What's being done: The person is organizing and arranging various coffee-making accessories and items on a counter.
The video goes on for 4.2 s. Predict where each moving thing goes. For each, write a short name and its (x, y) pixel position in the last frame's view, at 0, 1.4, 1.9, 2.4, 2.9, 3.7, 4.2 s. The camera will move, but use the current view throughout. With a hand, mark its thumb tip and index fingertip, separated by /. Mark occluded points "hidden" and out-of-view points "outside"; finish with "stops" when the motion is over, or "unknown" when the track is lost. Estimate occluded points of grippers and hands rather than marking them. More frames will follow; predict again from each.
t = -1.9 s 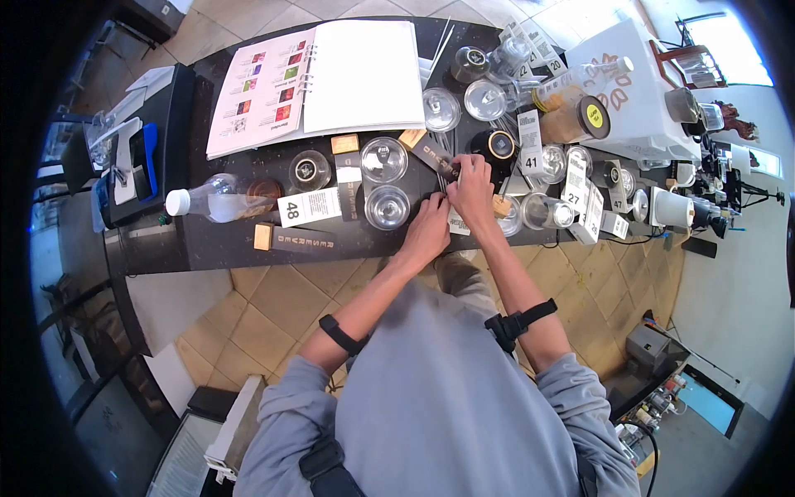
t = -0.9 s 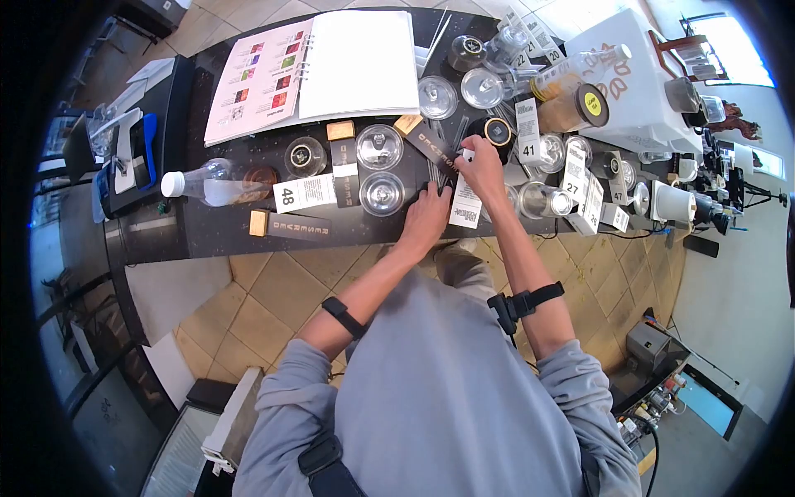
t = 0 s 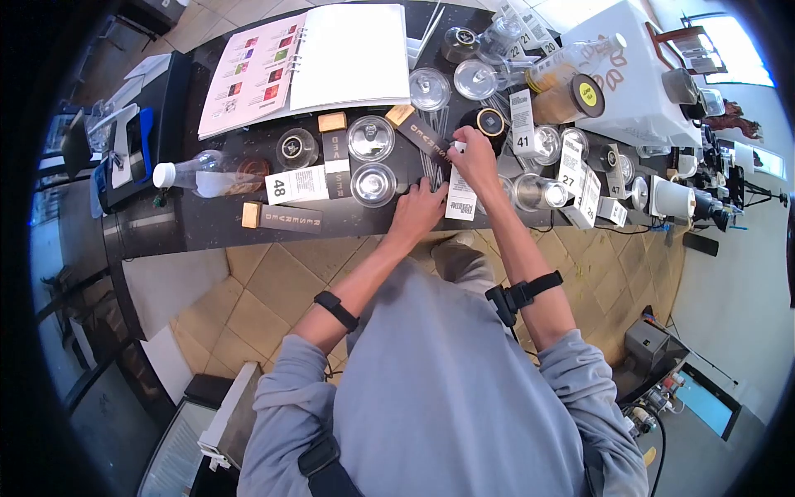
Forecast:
white number card 44: (461, 184) (446, 189) stops
bundle of wrapped black straws: (432, 163) (418, 170) (420, 177) (417, 180) (413, 180) (408, 194) (408, 200)
left hand: (441, 207)/(446, 186) (417, 206)/(408, 188) (414, 211)/(408, 206) (408, 218)/(404, 216) (412, 223)/(402, 225) (399, 237)/(392, 235) (395, 242)/(386, 241)
right hand: (450, 150)/(457, 137) (429, 168)/(444, 144) (431, 161)/(444, 138) (431, 161)/(443, 135) (430, 160)/(442, 137) (430, 162)/(436, 137) (433, 164)/(436, 141)

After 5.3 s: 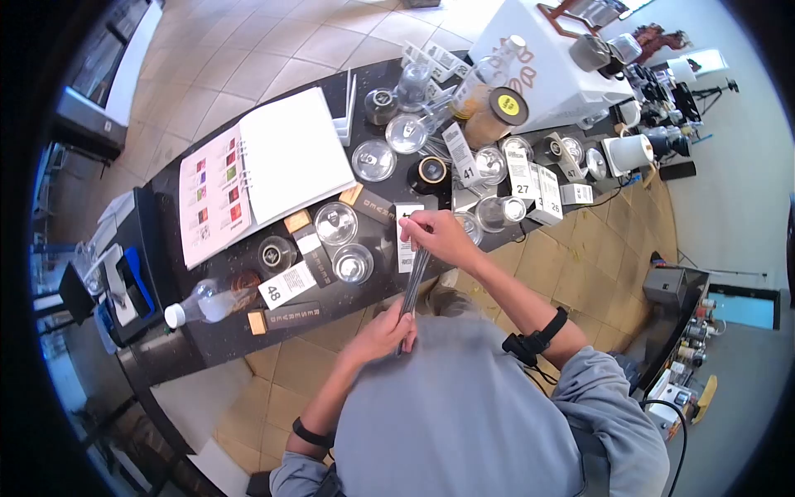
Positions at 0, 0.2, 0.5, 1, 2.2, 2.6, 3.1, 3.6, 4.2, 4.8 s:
bundle of wrapped black straws: (412, 290) (424, 291) (415, 305) (392, 266) (375, 243) (374, 245) (371, 248) (371, 247) (366, 246) (353, 247)
a few wrapped black straws: (436, 149) (436, 149) (436, 149) (436, 149) (428, 143) (427, 144) (425, 143) (422, 139) (418, 125) (406, 180)
white number card 41: (461, 155) (461, 155) (461, 155) (461, 155) (459, 143) (461, 144) (459, 144) (467, 146) (471, 143) (480, 152)
left hand: (410, 315)/(411, 318) (423, 312)/(425, 315) (427, 294)/(429, 300) (409, 252)/(410, 265) (384, 222)/(396, 238) (381, 221)/(393, 237) (378, 224)/(391, 238) (377, 223)/(390, 238) (372, 220)/(383, 230) (355, 217)/(366, 218)
right hand: (402, 222)/(407, 240) (402, 224)/(418, 239) (396, 246)/(409, 255) (432, 179)/(437, 155) (432, 154)/(433, 156) (430, 154)/(431, 150) (425, 155)/(430, 152) (421, 151)/(429, 145) (418, 125)/(421, 123) (405, 129)/(400, 136)

